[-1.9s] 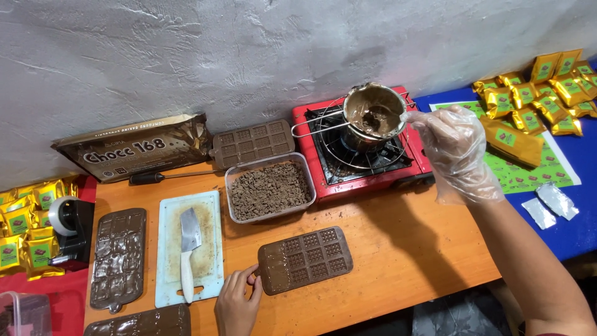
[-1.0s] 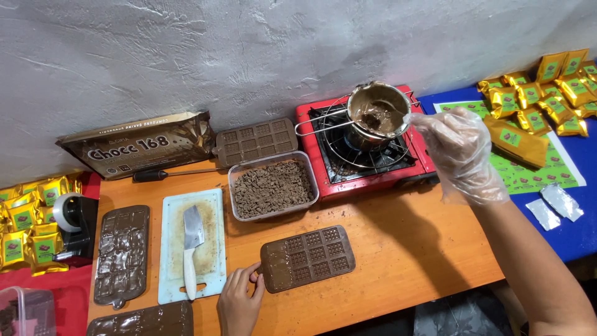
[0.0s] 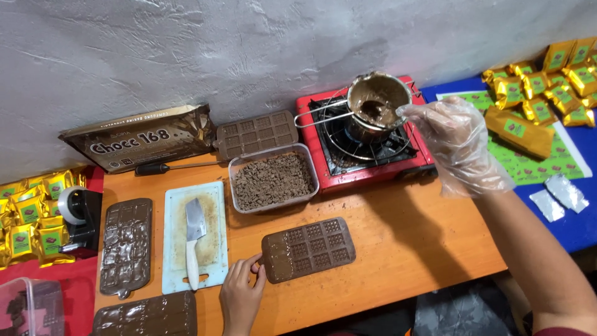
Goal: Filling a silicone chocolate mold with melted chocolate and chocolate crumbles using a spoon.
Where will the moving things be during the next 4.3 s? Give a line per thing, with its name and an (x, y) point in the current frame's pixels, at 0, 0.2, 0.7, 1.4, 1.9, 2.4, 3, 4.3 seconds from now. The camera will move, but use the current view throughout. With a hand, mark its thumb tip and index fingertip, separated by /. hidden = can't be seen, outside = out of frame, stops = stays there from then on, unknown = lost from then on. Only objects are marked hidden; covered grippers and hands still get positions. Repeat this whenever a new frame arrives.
chocolate-coated metal spoon: (391, 111) (394, 114) (402, 104) (403, 102) (404, 92) (396, 121) (400, 115) (401, 111)
right hand: (412, 111)/(405, 110) (410, 114)/(404, 110) (422, 105)/(417, 99) (423, 99)/(416, 99) (425, 88)/(420, 91) (414, 123)/(402, 117) (418, 112)/(406, 106) (417, 106)/(413, 112)

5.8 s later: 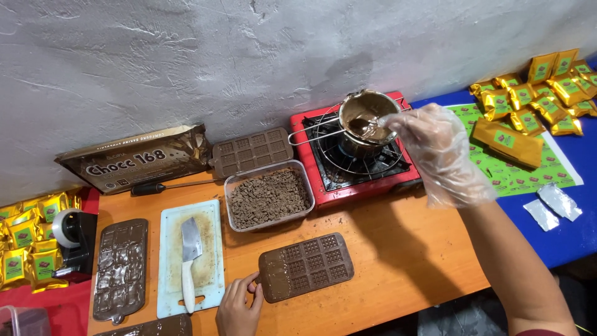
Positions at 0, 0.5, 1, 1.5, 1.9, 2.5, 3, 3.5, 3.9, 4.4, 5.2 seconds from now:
chocolate-coated metal spoon: (379, 122) (394, 113) (397, 118) (396, 124) (392, 110) (391, 113) (394, 113) (395, 121) (394, 111) (388, 115) (380, 136)
right hand: (391, 121)/(387, 121) (412, 111)/(406, 109) (416, 111)/(408, 114) (417, 114)/(412, 115) (404, 104)/(402, 106) (401, 109)/(401, 109) (402, 109)/(403, 111) (403, 119)/(404, 121) (410, 114)/(403, 110) (403, 115)/(398, 114) (390, 130)/(381, 130)

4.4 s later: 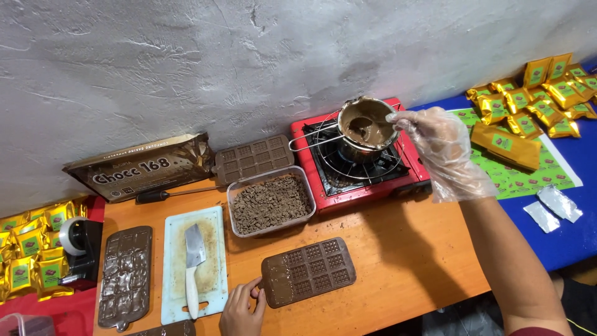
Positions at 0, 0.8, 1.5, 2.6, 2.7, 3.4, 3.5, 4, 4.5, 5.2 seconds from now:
chocolate-coated metal spoon: (384, 120) (377, 141) (390, 120) (393, 125) (394, 129) (396, 133) (391, 133) (392, 124) (386, 119) (389, 114)
right hand: (399, 121)/(394, 119) (387, 135)/(378, 135) (403, 119)/(398, 118) (407, 122)/(402, 124) (409, 124)/(402, 129) (414, 131)/(403, 129) (406, 133)/(401, 130) (406, 124)/(400, 124) (403, 115)/(396, 117) (404, 116)/(400, 111)

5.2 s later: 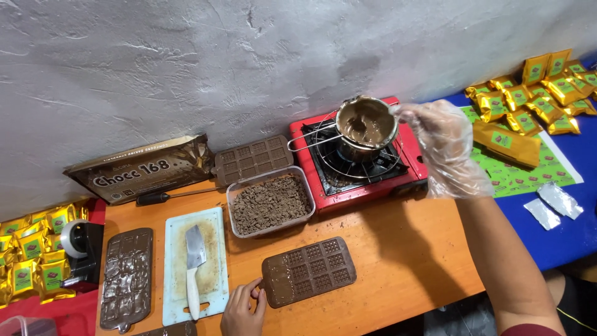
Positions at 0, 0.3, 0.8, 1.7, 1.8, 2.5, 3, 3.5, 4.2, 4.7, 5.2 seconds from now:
chocolate-coated metal spoon: (387, 112) (386, 115) (389, 118) (388, 131) (390, 119) (381, 119) (391, 124) (392, 128) (388, 120) (399, 113) (391, 127)
right hand: (401, 114)/(398, 109) (402, 114)/(399, 112) (402, 114)/(399, 116) (407, 126)/(398, 124) (410, 112)/(401, 112) (393, 124)/(387, 119) (404, 128)/(398, 124) (409, 117)/(400, 119) (410, 107)/(400, 113) (426, 106)/(410, 104) (416, 104)/(398, 118)

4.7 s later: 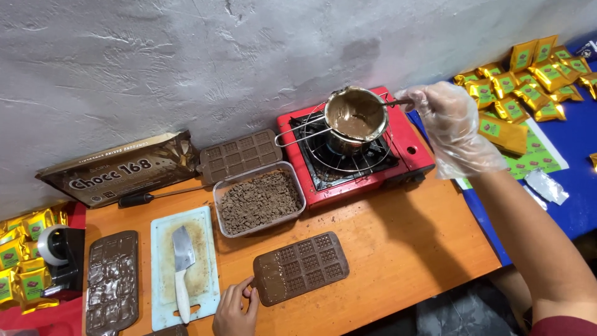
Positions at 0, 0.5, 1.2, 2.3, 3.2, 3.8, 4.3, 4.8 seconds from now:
chocolate-coated metal spoon: (388, 104) (381, 118) (398, 107) (319, 243) (307, 253) (307, 257) (306, 265) (307, 266)
right hand: (415, 96)/(399, 94) (406, 94)/(387, 109) (443, 93)/(435, 101) (348, 224)/(339, 231) (326, 252)/(323, 249) (332, 263)/(328, 261) (332, 270)/(329, 269) (330, 271)/(328, 271)

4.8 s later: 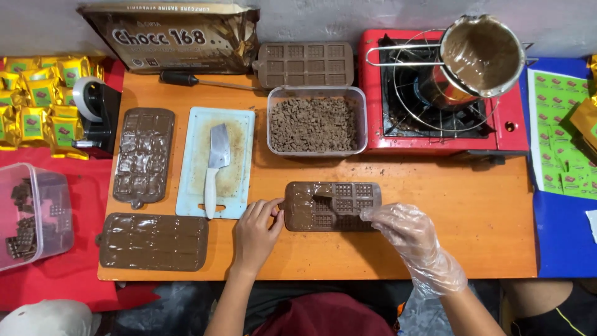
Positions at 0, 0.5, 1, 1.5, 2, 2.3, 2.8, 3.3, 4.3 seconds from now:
chocolate-coated metal spoon: (345, 209) (354, 202) (354, 196) (346, 194) (344, 199) (346, 203) (345, 201) (350, 204) (347, 212)
right hand: (370, 222)/(366, 221) (380, 215)/(375, 213) (379, 207)/(374, 204) (372, 206)/(368, 202) (369, 210)/(366, 210) (371, 214)/(366, 213) (370, 211)/(366, 210) (379, 213)/(374, 214) (373, 222)/(368, 221)

